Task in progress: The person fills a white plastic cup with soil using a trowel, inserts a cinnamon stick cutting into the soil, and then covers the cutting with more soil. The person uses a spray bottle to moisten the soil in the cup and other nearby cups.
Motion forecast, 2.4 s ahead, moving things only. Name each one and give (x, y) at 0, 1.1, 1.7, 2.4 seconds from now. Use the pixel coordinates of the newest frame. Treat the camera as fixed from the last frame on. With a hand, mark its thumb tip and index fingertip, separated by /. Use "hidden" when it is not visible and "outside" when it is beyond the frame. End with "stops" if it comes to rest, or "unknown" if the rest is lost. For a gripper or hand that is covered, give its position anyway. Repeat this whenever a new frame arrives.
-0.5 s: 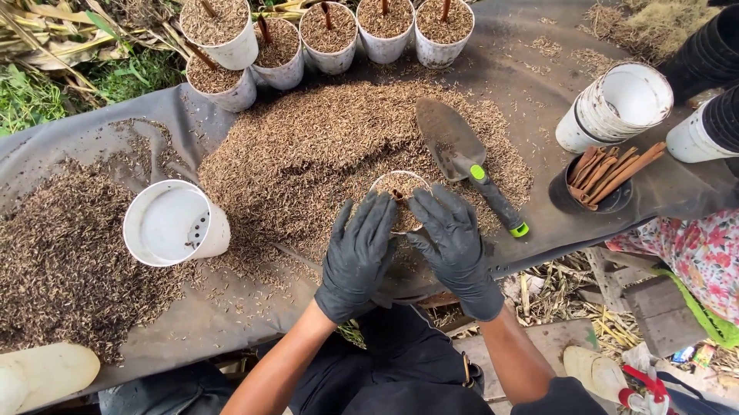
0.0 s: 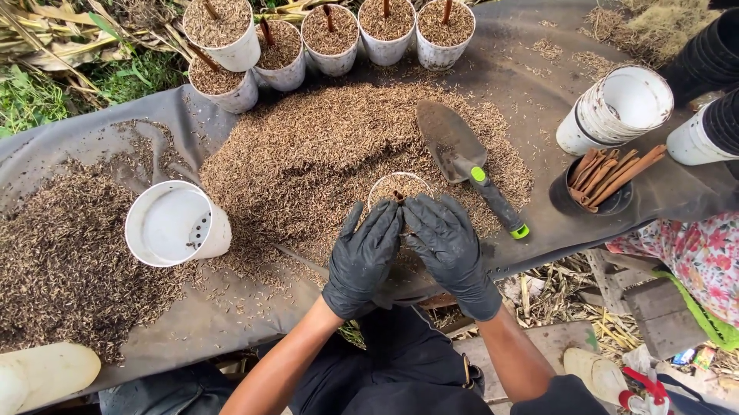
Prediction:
left hand: (398, 235)/(405, 213) (398, 241)/(394, 186) (404, 240)/(396, 184) (414, 237)/(396, 179)
right hand: (403, 238)/(399, 215) (396, 240)/(400, 188) (404, 235)/(402, 189) (407, 233)/(403, 183)

